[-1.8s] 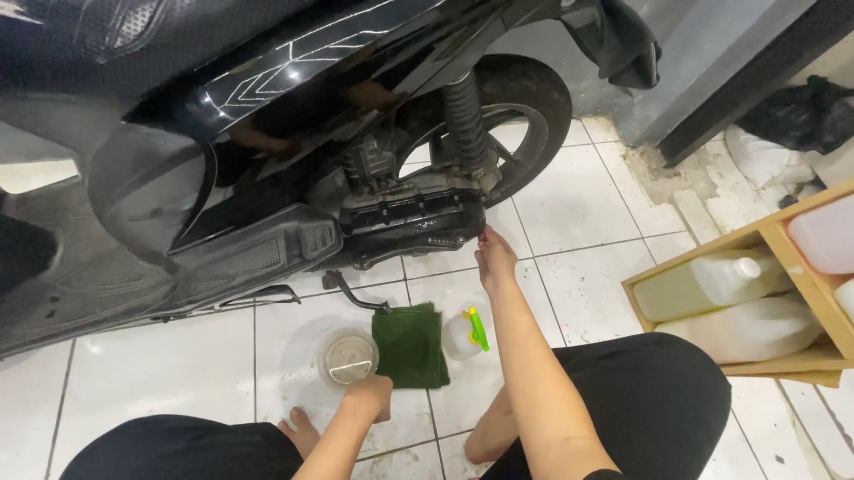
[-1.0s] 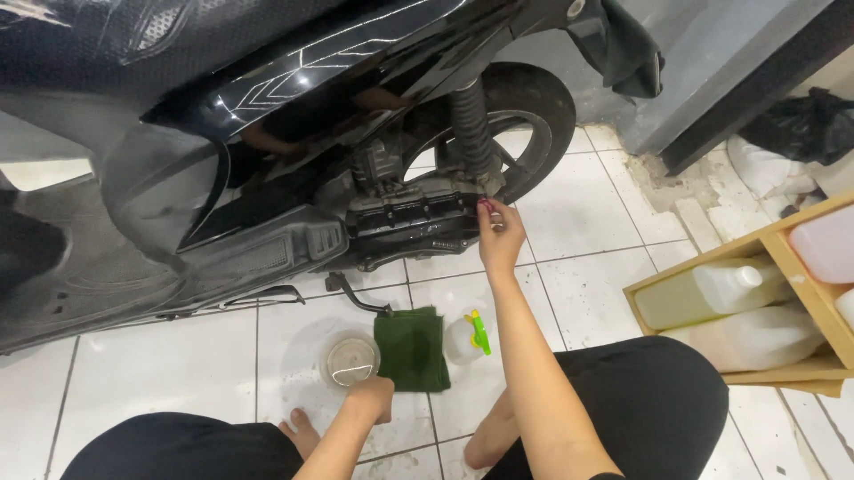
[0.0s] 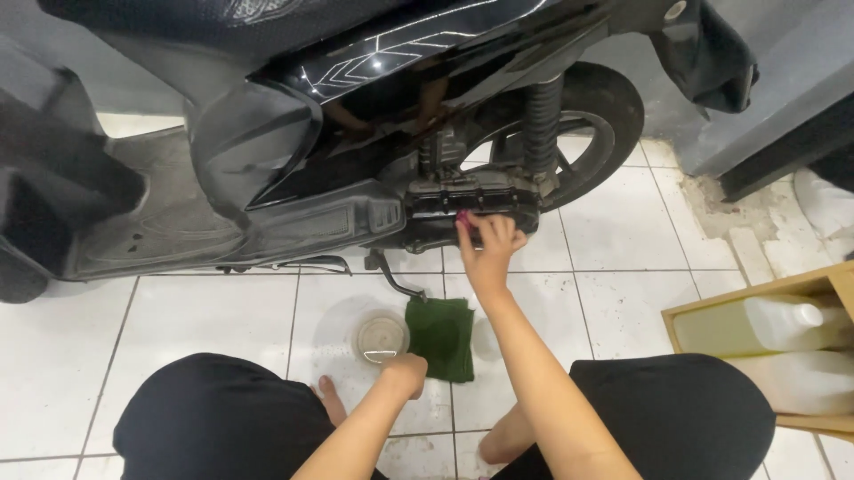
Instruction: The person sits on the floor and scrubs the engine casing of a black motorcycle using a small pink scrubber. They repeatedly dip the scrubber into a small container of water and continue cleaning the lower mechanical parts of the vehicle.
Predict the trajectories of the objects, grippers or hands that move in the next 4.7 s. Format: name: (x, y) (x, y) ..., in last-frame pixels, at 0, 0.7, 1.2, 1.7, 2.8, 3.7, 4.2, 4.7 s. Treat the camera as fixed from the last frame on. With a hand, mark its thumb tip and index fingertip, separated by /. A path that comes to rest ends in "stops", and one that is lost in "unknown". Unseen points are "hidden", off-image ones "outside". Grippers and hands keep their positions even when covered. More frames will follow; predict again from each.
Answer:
small pink scrubber: (463, 217) (400, 238) (378, 254) (380, 256) (485, 216) (440, 226) (482, 215) (536, 214)
right hand: (458, 224)/(464, 219) (396, 236)/(398, 236) (383, 250)/(389, 263) (394, 254)/(378, 258) (480, 217)/(487, 223) (437, 227)/(438, 220) (476, 217)/(480, 218) (531, 214)/(538, 211)

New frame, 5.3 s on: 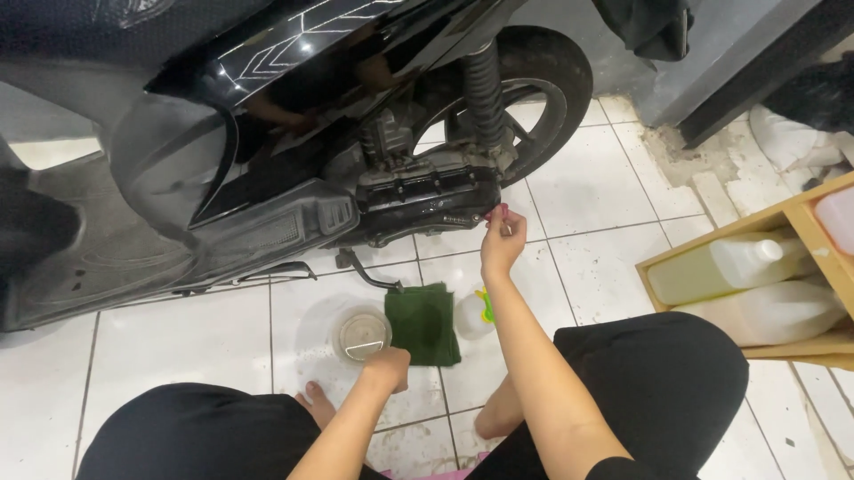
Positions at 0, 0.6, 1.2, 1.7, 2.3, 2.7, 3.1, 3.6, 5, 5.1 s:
small pink scrubber: (498, 212) (491, 203) (483, 204) (493, 211) (492, 212) (495, 215) (484, 228) (463, 236) (447, 236) (457, 236)
right hand: (499, 208)/(500, 213) (482, 204)/(494, 200) (476, 207)/(493, 198) (486, 210)/(499, 208) (482, 216)/(498, 213) (486, 217)/(502, 211) (481, 226)/(490, 223) (463, 235)/(471, 232) (453, 235)/(455, 229) (461, 233)/(464, 227)

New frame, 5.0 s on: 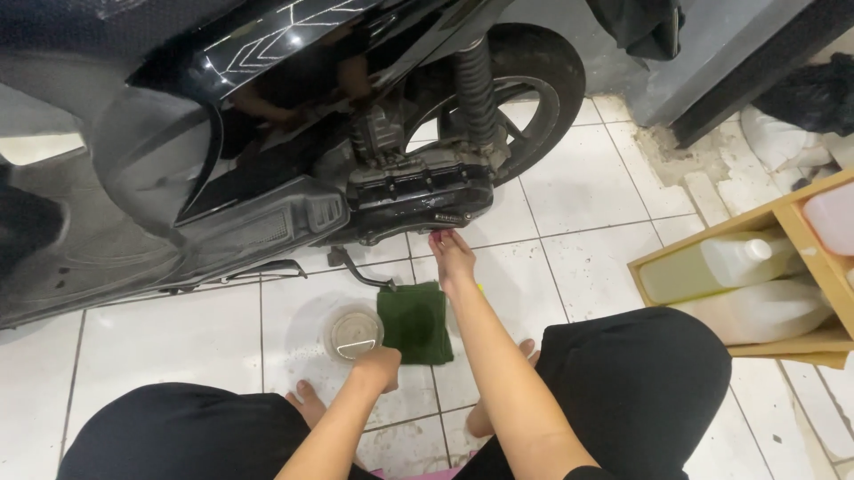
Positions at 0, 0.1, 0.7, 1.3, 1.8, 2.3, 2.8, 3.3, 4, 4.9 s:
small pink scrubber: (439, 236) (449, 236) (425, 239) (434, 237) (420, 240) (423, 235) (429, 235) (449, 238) (406, 239) (386, 244)
right hand: (445, 235)/(448, 229) (453, 233)/(456, 226) (428, 236)/(437, 233) (438, 235)/(448, 236) (423, 239)/(432, 238) (423, 232)/(433, 234) (430, 229)/(442, 232) (449, 235)/(458, 237) (402, 237)/(413, 238) (381, 244)/(389, 244)

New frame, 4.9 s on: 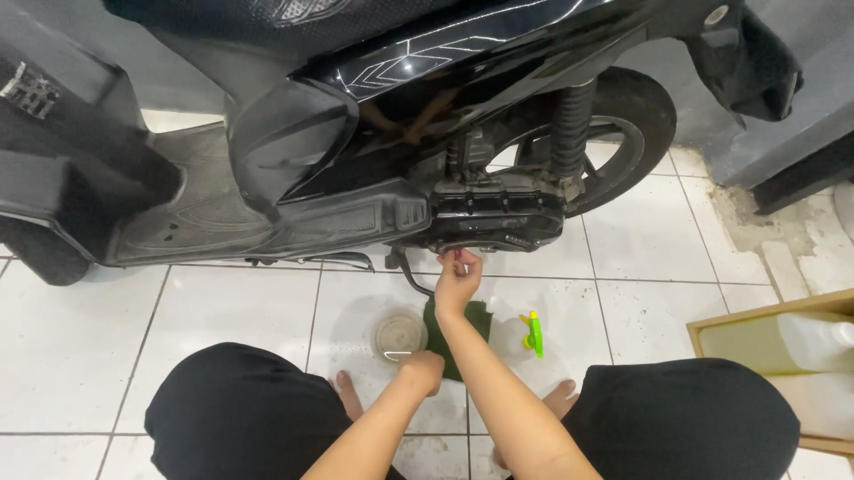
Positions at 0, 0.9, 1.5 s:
small pink scrubber: (455, 253) (417, 242) (438, 234)
right hand: (451, 253)/(458, 254) (423, 240)/(422, 239) (433, 233)/(432, 225)

